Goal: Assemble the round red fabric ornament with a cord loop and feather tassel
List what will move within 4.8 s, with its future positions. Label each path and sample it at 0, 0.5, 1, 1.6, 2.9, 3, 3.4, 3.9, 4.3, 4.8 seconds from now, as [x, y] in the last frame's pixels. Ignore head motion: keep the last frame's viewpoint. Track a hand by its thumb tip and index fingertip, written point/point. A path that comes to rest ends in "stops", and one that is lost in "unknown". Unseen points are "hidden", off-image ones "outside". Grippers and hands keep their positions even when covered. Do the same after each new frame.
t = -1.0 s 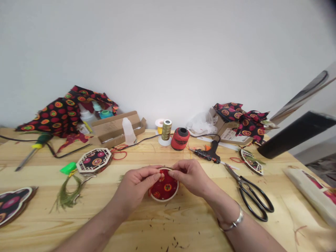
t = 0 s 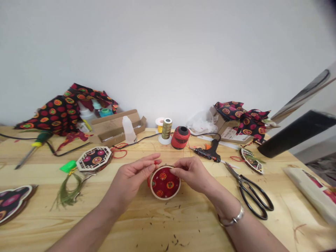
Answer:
left hand: [156, 166]/[161, 163] [156, 172]/[164, 171] [156, 172]/[164, 172] [157, 171]/[160, 173] [161, 171]/[160, 174] [161, 172]/[160, 174] [160, 172]/[159, 175] [160, 171]/[162, 173] [162, 174]/[163, 172] [161, 171]/[161, 170]
right hand: [172, 171]/[171, 178] [171, 174]/[171, 182] [171, 175]/[171, 183] [170, 175]/[170, 183] [170, 176]/[166, 181] [170, 176]/[166, 181] [169, 175]/[166, 181] [170, 174]/[167, 180] [171, 174]/[167, 178] [174, 168]/[171, 166]

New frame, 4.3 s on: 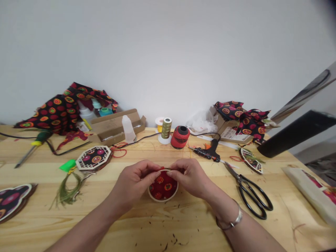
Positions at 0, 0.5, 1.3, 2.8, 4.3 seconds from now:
black hot glue gun: [210, 153] [210, 153] [209, 155] [204, 164] [197, 173]
left hand: [161, 173]/[162, 171] [160, 170]/[159, 170] [162, 173]/[162, 174] [154, 171]/[159, 168] [156, 174]/[162, 172]
right hand: [170, 173]/[166, 178] [173, 167]/[170, 166] [216, 151]/[206, 150] [203, 180]/[190, 175] [188, 183]/[194, 184]

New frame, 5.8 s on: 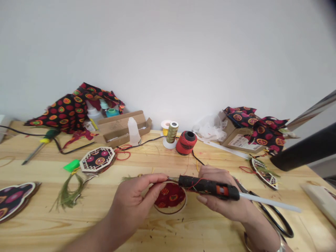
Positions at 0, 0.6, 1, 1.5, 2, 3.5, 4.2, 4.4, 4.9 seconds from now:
right hand: [198, 197]/[205, 200] [202, 193]/[204, 195] [200, 196]/[208, 199] [200, 196]/[207, 200] [201, 199]/[208, 201] [203, 195]/[209, 199] [202, 198]/[213, 202] [204, 196]/[212, 199] [201, 200]/[210, 203]

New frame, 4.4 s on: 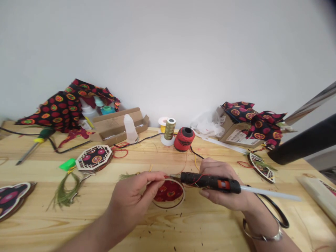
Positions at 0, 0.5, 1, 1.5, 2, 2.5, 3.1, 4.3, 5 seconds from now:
round red fabric ornament with wooden rim: [168, 192] [168, 193] [166, 190] [160, 181] [159, 179] [159, 179] [158, 178] [154, 172] [154, 172]
black hot glue gun: [210, 182] [207, 184] [212, 178] [217, 173] [210, 177] [207, 180] [207, 180] [203, 190] [207, 187]
left hand: [159, 182]/[165, 178] [160, 183]/[166, 180] [160, 176]/[161, 175] [153, 166]/[151, 164] [152, 164]/[150, 162] [153, 164]/[151, 163] [153, 163]/[150, 162] [149, 160]/[145, 158] [149, 160]/[145, 157]
right hand: [202, 191]/[210, 194] [198, 195]/[207, 197] [203, 187]/[211, 189] [207, 180]/[213, 185] [201, 186]/[211, 189] [197, 186]/[208, 189] [197, 185]/[211, 189] [194, 204]/[208, 201] [196, 197]/[212, 199]

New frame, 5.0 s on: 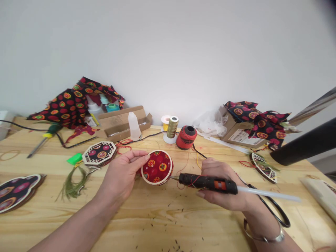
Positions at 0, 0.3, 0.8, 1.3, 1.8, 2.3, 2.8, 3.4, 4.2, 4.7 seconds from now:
round red fabric ornament with wooden rim: [156, 167] [156, 168] [157, 165] [157, 163] [157, 162] [158, 165] [171, 205] [170, 202] [172, 202] [172, 202]
black hot glue gun: [208, 183] [207, 187] [186, 200] [181, 203] [180, 202] [214, 176] [200, 168] [204, 165] [202, 165] [199, 164]
left hand: [152, 156]/[149, 154] [151, 156]/[149, 154] [151, 156]/[148, 154] [150, 155]/[147, 154] [148, 154]/[146, 153] [152, 156]/[148, 155] [170, 184]/[170, 185] [168, 180]/[171, 175] [175, 213]/[181, 178] [176, 227]/[181, 176]
right hand: [198, 192]/[213, 194] [197, 199]/[212, 199] [181, 206]/[192, 204] [178, 202]/[187, 199] [179, 201]/[186, 199] [197, 184]/[204, 185] [190, 177]/[192, 176] [193, 174]/[197, 174] [193, 174]/[195, 172] [192, 176]/[189, 173]

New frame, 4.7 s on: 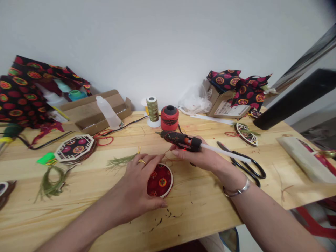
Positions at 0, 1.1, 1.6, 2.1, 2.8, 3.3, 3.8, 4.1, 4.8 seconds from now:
black hot glue gun: [181, 141] [177, 143] [177, 144] [176, 145] [176, 145] [176, 145] [174, 149] stops
left hand: [165, 200]/[166, 156] [162, 192]/[155, 160] [162, 191]/[156, 160] [162, 190]/[157, 160] [162, 190]/[158, 163] [162, 192]/[158, 164] [164, 192]/[158, 165] [162, 192]/[156, 164] [160, 194]/[151, 161]
right hand: [174, 153]/[172, 151] [176, 157]/[169, 153] [175, 158]/[170, 156] [175, 159]/[170, 158] [175, 160]/[170, 158] [175, 162]/[167, 160] [175, 165]/[167, 164] stops

